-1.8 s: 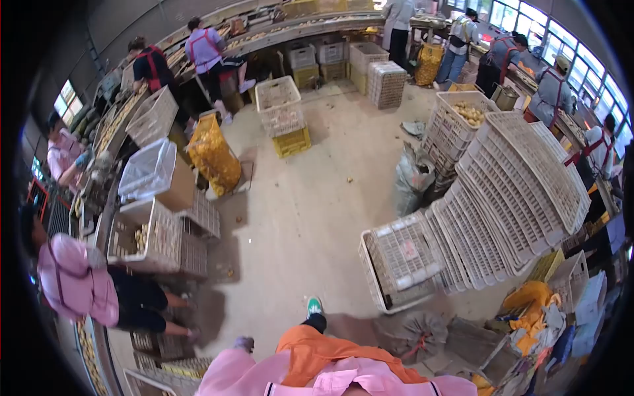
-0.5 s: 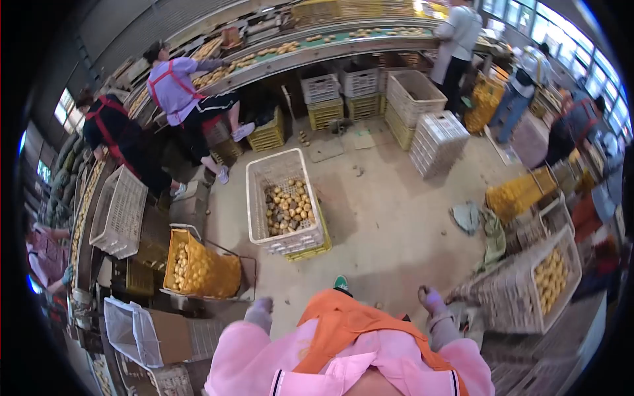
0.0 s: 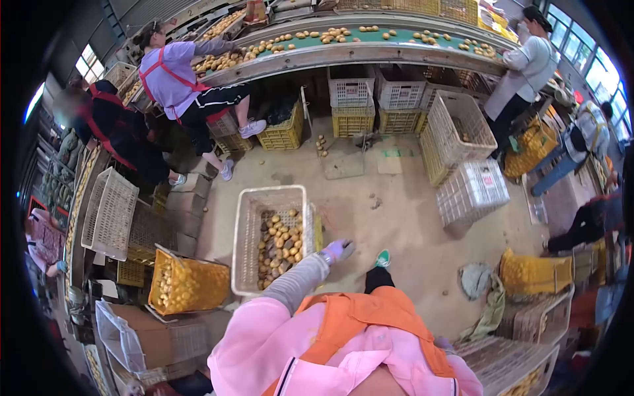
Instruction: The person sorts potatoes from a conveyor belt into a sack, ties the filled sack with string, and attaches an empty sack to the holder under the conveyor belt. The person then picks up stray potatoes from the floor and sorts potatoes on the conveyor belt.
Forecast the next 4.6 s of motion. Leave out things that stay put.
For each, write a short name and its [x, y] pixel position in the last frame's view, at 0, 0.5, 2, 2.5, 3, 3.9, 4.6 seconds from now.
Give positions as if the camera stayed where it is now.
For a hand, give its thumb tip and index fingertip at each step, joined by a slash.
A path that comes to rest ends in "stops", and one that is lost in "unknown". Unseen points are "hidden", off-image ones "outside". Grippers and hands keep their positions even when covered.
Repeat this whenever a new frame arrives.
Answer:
crumpled gray woven sack: [365, 141] [365, 141] [365, 141] [365, 141] [366, 139] [419, 92] [404, 92]
left hand: [352, 249]/[349, 249] [348, 172]/[345, 178] [369, 86]/[365, 88] [374, 89]/[371, 91] [370, 90]/[366, 91] [395, 83]/[397, 89] [392, 69]/[391, 65]
right hand: [432, 336]/[431, 339] [436, 163]/[437, 166] [369, 128]/[368, 126] [388, 123]/[387, 124] [374, 131]/[373, 131] [428, 63]/[425, 61] [427, 79]/[427, 79]

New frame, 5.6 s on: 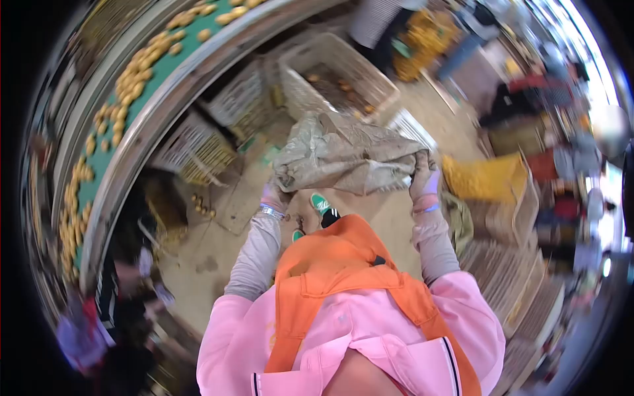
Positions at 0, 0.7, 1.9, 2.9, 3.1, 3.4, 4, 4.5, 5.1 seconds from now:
crumpled gray woven sack: [347, 155] [473, 240] [451, 240] stops
left hand: [287, 177]/[290, 170] [422, 229]/[419, 222] [422, 177]/[421, 162] [419, 179]/[412, 166] [363, 212]/[359, 207] [350, 238]/[347, 241] [469, 294]/[464, 292] [463, 337]/[466, 335] [474, 330]/[476, 326]
right hand: [413, 153]/[408, 149] [478, 243]/[473, 237] [434, 234]/[433, 234] [434, 235]/[432, 234] [433, 248]/[433, 246] [443, 288]/[442, 287] [446, 341]/[445, 340] [467, 341]/[466, 341] [464, 340]/[458, 341]

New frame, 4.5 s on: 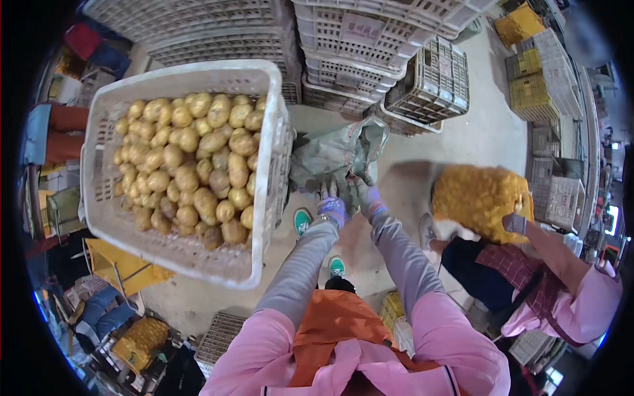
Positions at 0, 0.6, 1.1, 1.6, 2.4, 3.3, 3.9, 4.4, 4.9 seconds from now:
gray-green sack with red string: hidden [355, 164] [456, 285] [454, 391] outside outside outside outside outside
left hand: [349, 206]/[342, 187] [322, 202]/[311, 189] [415, 275]/[428, 269] [466, 364]/[469, 359] outside outside outside outside outside
right hand: [357, 178]/[357, 170] [358, 156]/[362, 159] [482, 307]/[478, 291] outside outside outside outside outside outside

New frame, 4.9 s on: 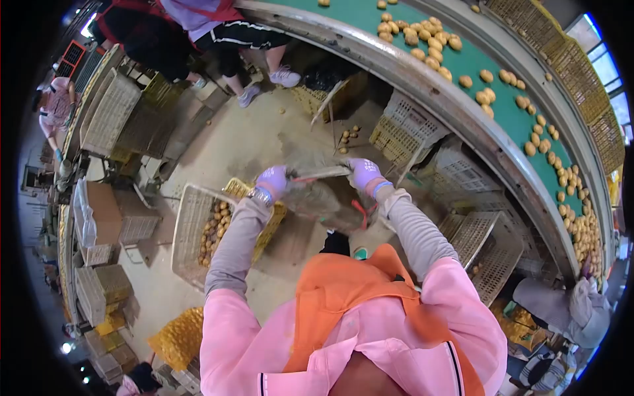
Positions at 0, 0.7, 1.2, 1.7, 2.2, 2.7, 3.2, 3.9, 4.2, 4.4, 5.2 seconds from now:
gray-green sack with red string: [322, 193] [353, 129] [339, 108] [345, 110] [346, 111] [340, 105] [342, 106] [356, 114] [360, 110] [361, 101] [371, 109]
left hand: [301, 183]/[298, 175] [322, 136]/[320, 134] [313, 112]/[314, 115] [317, 114]/[319, 117] [324, 109]/[326, 110] [323, 101]/[322, 102] [322, 106]/[322, 109] [343, 141]/[336, 142] [350, 128]/[343, 113] [380, 116]/[380, 114] [387, 126]/[383, 118]
right hand: [347, 175]/[343, 162] [366, 92]/[368, 94] [346, 73]/[353, 72] [355, 76]/[357, 76] [356, 85]/[358, 86] [351, 80]/[354, 81] [352, 80]/[355, 82] [388, 101]/[387, 98] [389, 98]/[390, 98] [398, 97]/[401, 95] [408, 112]/[409, 115]

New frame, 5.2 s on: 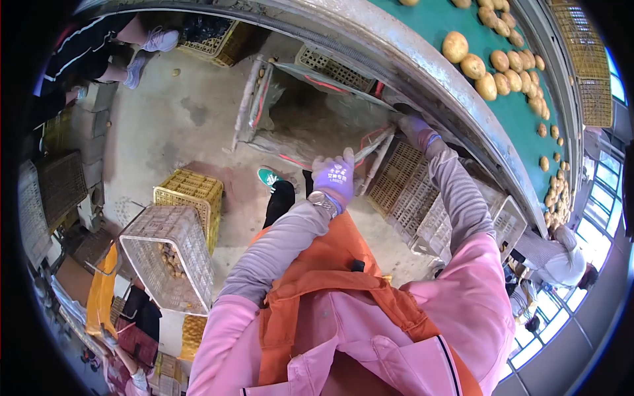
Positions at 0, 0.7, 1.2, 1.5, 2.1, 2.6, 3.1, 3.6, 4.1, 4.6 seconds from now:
gray-green sack with red string: [319, 117] [292, 104] [279, 93] [271, 96] [293, 89] [291, 77] [291, 81] [272, 86] [228, 52] [265, 38]
metal sack holder frame: [315, 124] [315, 124] [315, 124] [315, 124] [315, 124] [315, 124] [315, 124] [271, 91] [230, 60] [257, 42]
left hand: [354, 178]/[346, 158] [332, 163]/[320, 152] [325, 153]/[319, 149] [329, 158]/[320, 148] [338, 169]/[318, 149] [317, 159]/[312, 153] [315, 152]/[312, 145] [310, 142]/[302, 129] [305, 105]/[283, 85] [267, 84]/[254, 68]
right hand: [388, 121]/[386, 115] [358, 95]/[356, 88] [338, 89]/[339, 60] [333, 99]/[320, 97] [367, 99]/[348, 96] [354, 81]/[346, 77] [357, 75]/[343, 71] [340, 82]/[331, 77] [348, 52]/[348, 43] [352, 63]/[358, 56]

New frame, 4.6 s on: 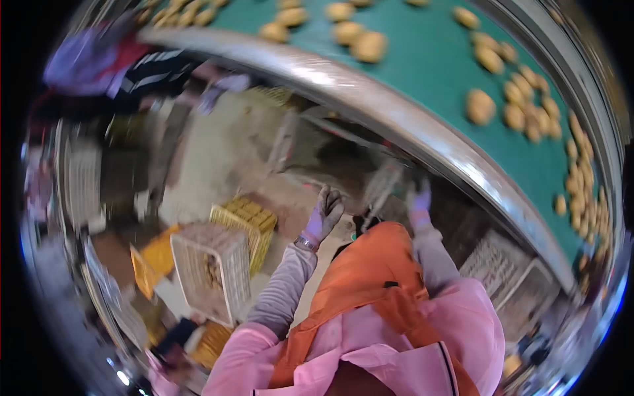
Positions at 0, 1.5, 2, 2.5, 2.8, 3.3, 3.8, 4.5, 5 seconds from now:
small brownish potato: hidden [308, 142] [280, 154] [249, 169] [245, 162] [249, 158] [249, 157] [252, 185] [200, 205]
handful of yellow potatoes: hidden [320, 122] [320, 122] [319, 116] [340, 117] [340, 110] [341, 113] [281, 163] [206, 182]
left hand: [336, 208]/[326, 190] [255, 176]/[261, 176] [252, 170]/[257, 169] [247, 165]/[250, 163] [243, 159]/[247, 157] [245, 155]/[250, 153] [246, 154]/[250, 152] [248, 180]/[251, 179] [195, 199]/[199, 195]
right hand: [410, 183]/[416, 174] [309, 149]/[313, 147] [299, 156]/[301, 156] [297, 121]/[300, 115] [323, 113]/[337, 118] [323, 107]/[334, 108] [323, 112]/[330, 112] [271, 160]/[278, 156] [191, 180]/[194, 174]

